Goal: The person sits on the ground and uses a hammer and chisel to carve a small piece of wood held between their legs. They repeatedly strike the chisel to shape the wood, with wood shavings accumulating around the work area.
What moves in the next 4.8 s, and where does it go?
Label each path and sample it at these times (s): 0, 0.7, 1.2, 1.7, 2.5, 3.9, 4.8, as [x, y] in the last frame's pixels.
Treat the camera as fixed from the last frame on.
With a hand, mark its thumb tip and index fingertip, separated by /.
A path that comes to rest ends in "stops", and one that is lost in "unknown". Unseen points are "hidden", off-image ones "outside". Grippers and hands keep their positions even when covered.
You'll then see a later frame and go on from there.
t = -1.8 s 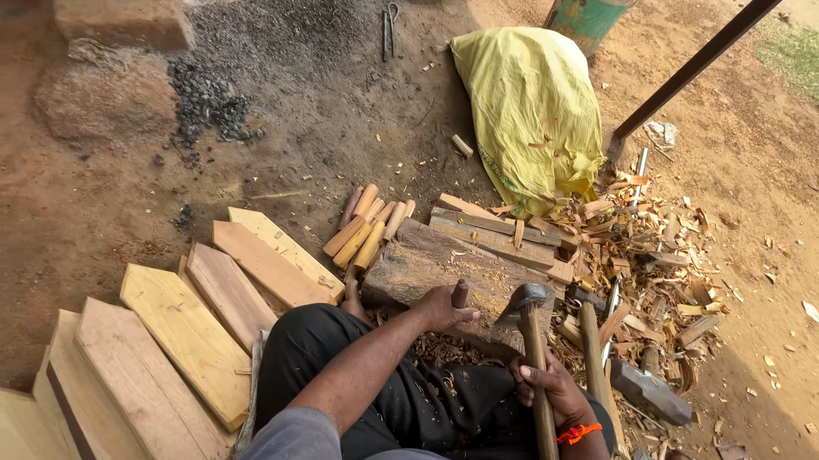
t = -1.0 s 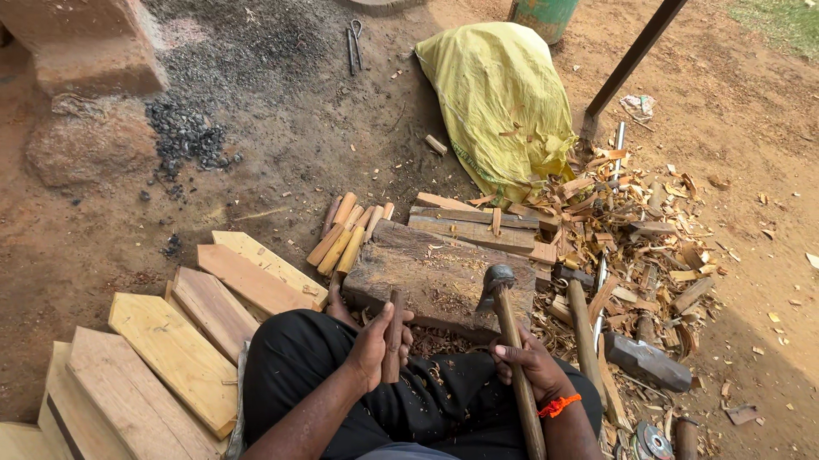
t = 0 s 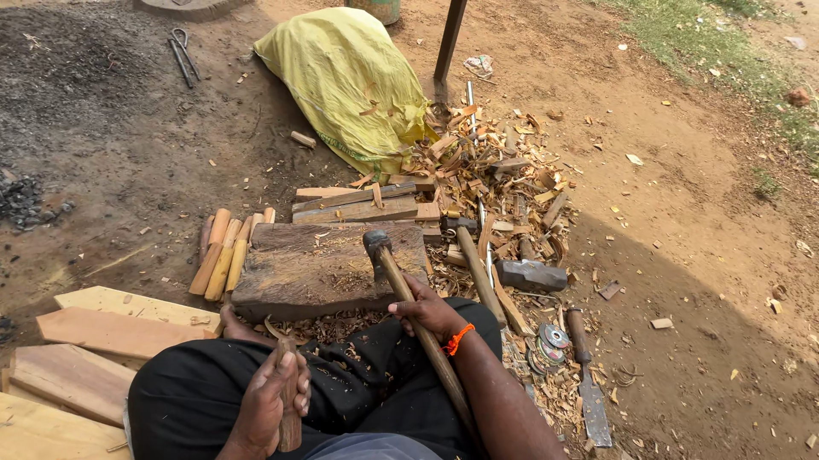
wooden-handled adze hammer: [418, 319] [407, 316] [398, 319] [394, 322] [426, 329] [384, 309] [383, 318]
short dark brown wooden peg: [289, 394] [290, 427] [283, 430] [302, 375] [332, 286] [343, 296] [343, 295]
left hand: [287, 351]/[304, 361] [290, 413]/[305, 419] [297, 423]/[295, 418] [304, 393]/[314, 397] [328, 275]/[332, 268] [345, 272]/[355, 274] [344, 272]/[356, 272]
right hand: [391, 309]/[394, 270] [389, 320]/[389, 275] [383, 319]/[390, 269] [375, 323]/[386, 272] [415, 336]/[397, 306] [376, 324]/[372, 268] [379, 329]/[358, 278]

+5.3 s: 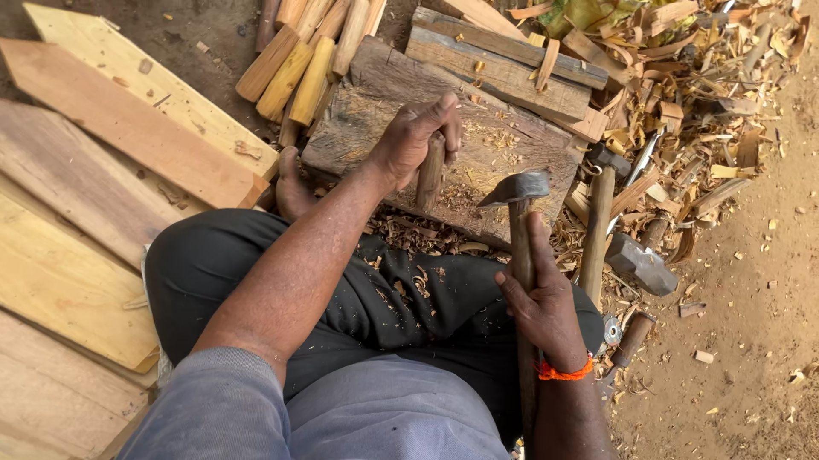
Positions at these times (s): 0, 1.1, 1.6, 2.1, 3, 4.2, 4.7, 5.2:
wooden-handled adze hammer: [523, 281] [504, 287] [493, 277] [478, 273] [477, 282] [491, 280] [501, 276] [507, 281]
short dark brown wooden peg: [433, 166] [434, 176] [433, 179] [435, 173] [429, 183] stops
left hand: [448, 102]/[449, 145] [464, 115]/[452, 149] [467, 123]/[449, 153] [469, 125]/[450, 153] [449, 121]/[453, 137] [454, 127]/[440, 151] [450, 131]/[441, 150] [453, 137]/[442, 155]
right hand: [498, 278]/[536, 214] [476, 291]/[504, 217] [469, 279]/[492, 205] [464, 281]/[483, 208] [459, 281]/[470, 210] [470, 281]/[491, 209] [479, 282]/[504, 212] [485, 285]/[510, 216]

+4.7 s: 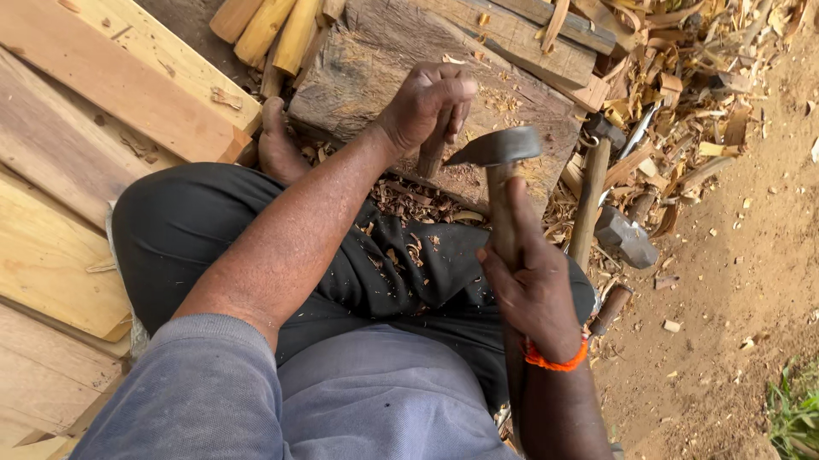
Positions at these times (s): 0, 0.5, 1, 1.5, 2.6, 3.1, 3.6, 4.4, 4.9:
wooden-handled adze hammer: [508, 253] [516, 259] [522, 258] [549, 270] [485, 256] [491, 255] [496, 250] [495, 260] [500, 254]
left hand: [463, 88]/[449, 110] [464, 96]/[450, 116] [469, 95]/[454, 111] [467, 90]/[454, 119] [471, 85]/[459, 112] [468, 71]/[457, 98] [465, 66]/[453, 93] [465, 57]/[456, 91] [461, 56]/[453, 90]
right hand: [483, 257]/[517, 185] [490, 261]/[527, 190] [495, 255]/[532, 184] [513, 261]/[568, 188] [466, 250]/[488, 171] [473, 249]/[498, 174] [476, 254]/[507, 184] [474, 250]/[504, 176] [481, 259]/[510, 187]

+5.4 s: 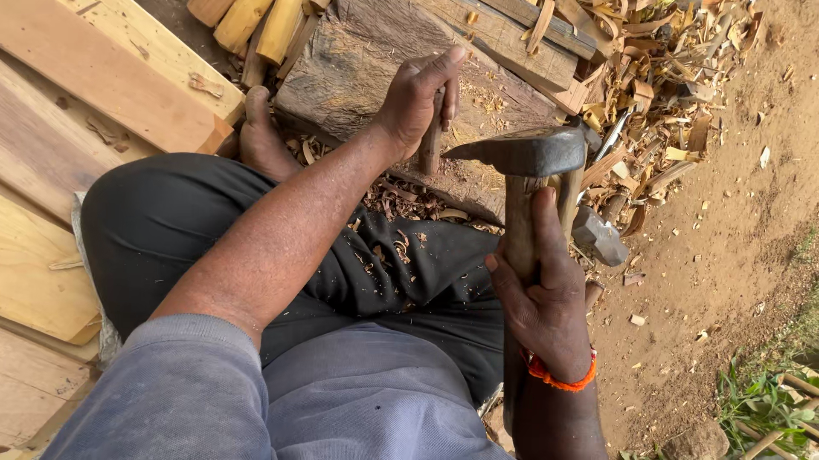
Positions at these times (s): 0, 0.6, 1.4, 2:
wooden-handled adze hammer: [521, 266] [481, 255] [518, 255] [520, 237]
short dark brown wooden peg: [433, 132] [432, 140] [441, 139] [411, 150]
left hand: [457, 57]/[446, 103] [466, 77]/[448, 107] [468, 168]/[457, 139] [427, 125]/[430, 133]
right hand: [493, 264]/[540, 197] [463, 252]/[489, 178] [503, 252]/[500, 204] [507, 247]/[517, 183]

